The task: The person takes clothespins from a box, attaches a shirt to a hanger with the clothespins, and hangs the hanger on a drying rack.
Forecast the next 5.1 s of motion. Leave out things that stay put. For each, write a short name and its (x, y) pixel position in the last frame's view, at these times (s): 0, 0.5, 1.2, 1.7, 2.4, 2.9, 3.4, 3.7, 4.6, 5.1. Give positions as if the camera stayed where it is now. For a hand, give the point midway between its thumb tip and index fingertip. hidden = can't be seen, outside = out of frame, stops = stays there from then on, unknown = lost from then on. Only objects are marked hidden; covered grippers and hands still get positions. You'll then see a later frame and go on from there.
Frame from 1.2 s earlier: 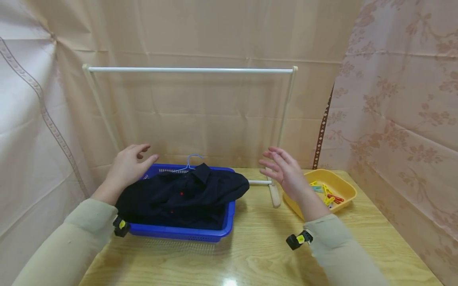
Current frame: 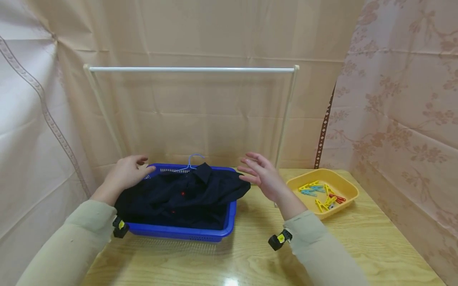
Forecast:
left hand: (153, 162) (152, 169) (149, 180) (145, 182) (141, 184) (141, 184) (142, 184) (141, 184) (139, 175) (138, 170)
right hand: (247, 157) (240, 161) (233, 164) (231, 164) (229, 164) (226, 165) (225, 166) (224, 167) (228, 163) (234, 159)

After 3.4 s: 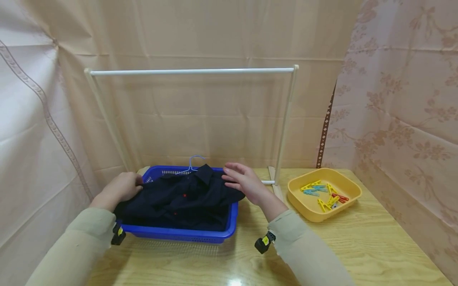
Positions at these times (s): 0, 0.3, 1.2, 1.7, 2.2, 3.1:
dark shirt on blue hanger: (186, 199) (186, 198) (185, 194) (186, 191) (186, 187) (189, 182)
left hand: (144, 187) (143, 187) (141, 177) (140, 172) (137, 164) (142, 158)
right hand: (226, 167) (225, 168) (229, 165) (235, 160) (243, 155) (270, 148)

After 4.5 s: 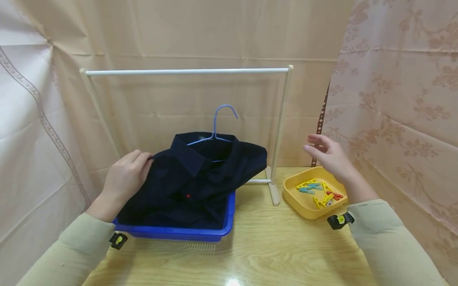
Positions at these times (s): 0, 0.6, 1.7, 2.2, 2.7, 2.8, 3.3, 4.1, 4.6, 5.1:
right hand: (307, 141) (309, 145) (318, 169) (319, 183) (319, 192) (319, 193) (319, 201) stops

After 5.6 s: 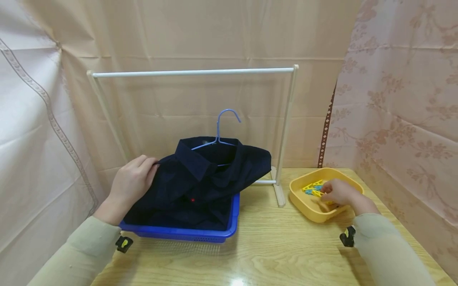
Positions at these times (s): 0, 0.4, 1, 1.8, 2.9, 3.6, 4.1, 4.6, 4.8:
yellow clothespin: (318, 194) (317, 187) (318, 181) (315, 170) (302, 165) (290, 164) (277, 163) (266, 158) (261, 156)
right hand: (322, 196) (321, 190) (320, 182) (318, 170) (307, 164) (295, 164) (283, 163) (271, 158) (267, 157)

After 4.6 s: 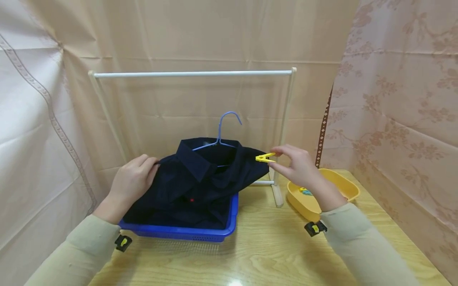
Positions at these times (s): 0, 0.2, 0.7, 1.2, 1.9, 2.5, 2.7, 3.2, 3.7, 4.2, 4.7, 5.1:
yellow clothespin: (265, 158) (260, 156) (249, 153) (238, 151) (217, 152) (204, 151) (199, 151) (191, 153) (183, 155) (180, 156) stops
right hand: (270, 158) (266, 157) (256, 153) (244, 150) (223, 151) (209, 152) (204, 152) (195, 153) (188, 156) (184, 157) stops

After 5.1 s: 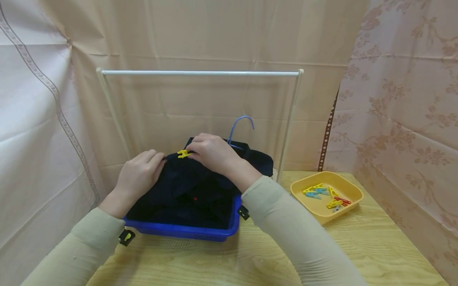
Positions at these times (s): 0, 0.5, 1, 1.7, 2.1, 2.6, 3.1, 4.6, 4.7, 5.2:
right hand: (188, 155) (188, 155) (189, 155) (193, 155) (192, 157) (192, 154) (196, 156) (199, 156) (200, 156) (213, 153)

